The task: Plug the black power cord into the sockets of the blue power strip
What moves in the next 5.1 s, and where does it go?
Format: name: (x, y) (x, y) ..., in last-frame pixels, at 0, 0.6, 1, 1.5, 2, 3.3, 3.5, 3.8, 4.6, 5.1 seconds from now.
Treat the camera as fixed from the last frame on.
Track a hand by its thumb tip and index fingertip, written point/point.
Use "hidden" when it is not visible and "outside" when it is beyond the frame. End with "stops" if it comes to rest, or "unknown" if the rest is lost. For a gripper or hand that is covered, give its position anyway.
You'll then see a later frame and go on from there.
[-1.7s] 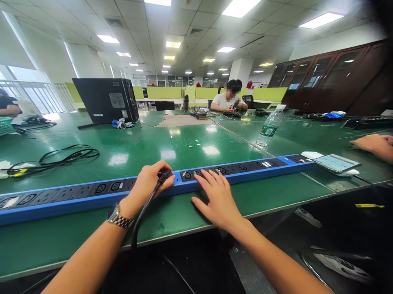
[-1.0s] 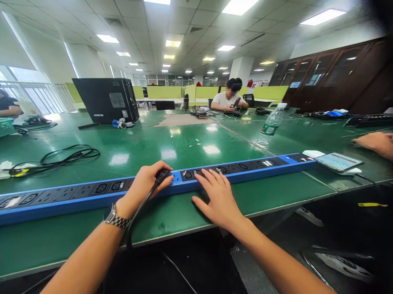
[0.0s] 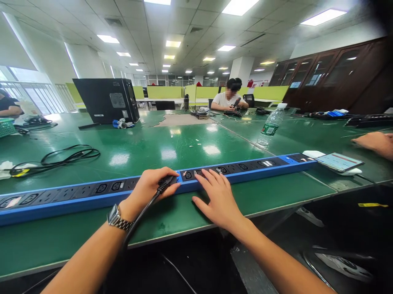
black power cord with plug: (165, 184) (167, 180) (168, 180) (168, 178) (168, 179) (169, 177) (172, 177) (173, 176) (173, 177) (175, 178)
left hand: (179, 184)/(178, 177) (181, 180)/(179, 174) (179, 183)/(181, 171) (178, 182)/(174, 176) (177, 182)/(175, 173) (178, 181)/(174, 172) (179, 179)/(173, 175) (181, 176)/(174, 172) (178, 179)/(178, 174) (180, 181)/(180, 173)

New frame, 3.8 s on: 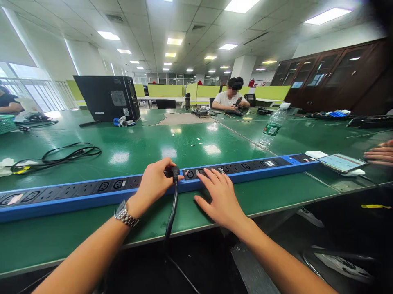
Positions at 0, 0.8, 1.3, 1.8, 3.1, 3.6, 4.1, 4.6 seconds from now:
black power cord with plug: (175, 174) (175, 175) (177, 177) (173, 183) (174, 175) stops

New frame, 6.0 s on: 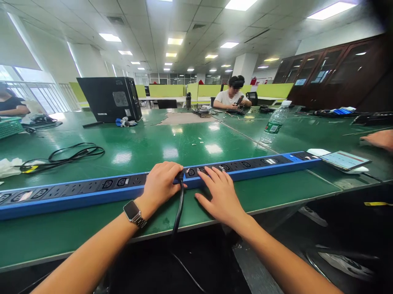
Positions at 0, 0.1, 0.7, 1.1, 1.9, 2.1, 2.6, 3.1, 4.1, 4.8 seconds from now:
black power cord with plug: (181, 177) (182, 177) (180, 174) (180, 175) (180, 174) (180, 174) (174, 170) (180, 173) (173, 167) (179, 173)
left hand: (185, 184)/(183, 173) (186, 183)/(183, 172) (179, 176)/(180, 166) (179, 176)/(182, 168) (178, 175)/(180, 165) (178, 175)/(180, 165) (178, 170)/(176, 162) (180, 175)/(180, 166) (177, 169)/(176, 160) (180, 176)/(180, 167)

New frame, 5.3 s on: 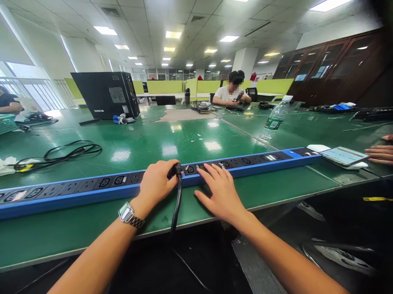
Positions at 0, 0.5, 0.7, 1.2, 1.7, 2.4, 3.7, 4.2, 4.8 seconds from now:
black power cord with plug: (178, 170) (178, 170) (172, 164) (179, 170) (175, 169) (178, 171) (178, 169) (178, 170) (210, 158)
left hand: (178, 172)/(179, 163) (178, 171)/(179, 163) (177, 167)/(176, 160) (178, 172)/(179, 164) (178, 171)/(178, 163) (177, 172)/(179, 164) (177, 172)/(179, 163) (173, 162)/(180, 158) (188, 161)/(190, 164)
right hand: (197, 190)/(198, 170) (197, 190)/(197, 170) (197, 191)/(198, 170) (197, 190)/(198, 170) (197, 191)/(198, 170) (198, 191)/(198, 170) (197, 190)/(198, 170) (173, 175)/(181, 167) (199, 153)/(202, 154)

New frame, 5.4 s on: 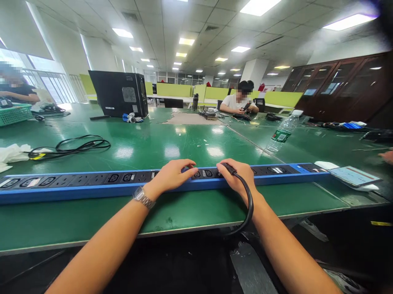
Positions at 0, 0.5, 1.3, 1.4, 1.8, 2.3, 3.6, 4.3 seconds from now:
right hand: (219, 164)/(218, 166) (213, 170)/(217, 168) (216, 169)/(220, 168) (216, 169)/(220, 168) (214, 171)/(221, 169) (216, 172)/(221, 169) (216, 173)/(221, 170) (218, 175)/(220, 170)

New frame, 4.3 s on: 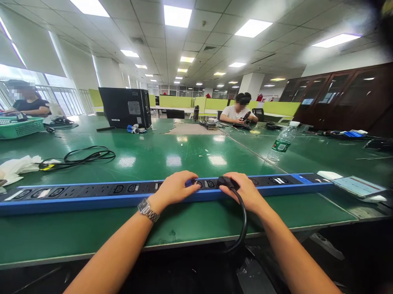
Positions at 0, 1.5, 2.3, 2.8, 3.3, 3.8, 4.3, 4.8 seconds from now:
black power cord with plug: (227, 182) (227, 182) (227, 183) (226, 179) (202, 187) (178, 173) (170, 183) (170, 186)
left hand: (199, 185)/(199, 180) (199, 186)/(199, 181) (199, 186)/(199, 181) (199, 189)/(200, 176) (203, 194)/(207, 180) (185, 177)/(182, 169) (173, 185)/(176, 178) (176, 187)/(176, 182)
right hand: (220, 186)/(223, 180) (219, 185)/(220, 177) (220, 185)/(220, 179) (219, 181)/(219, 175) (205, 189)/(202, 182) (197, 199)/(194, 185) stops

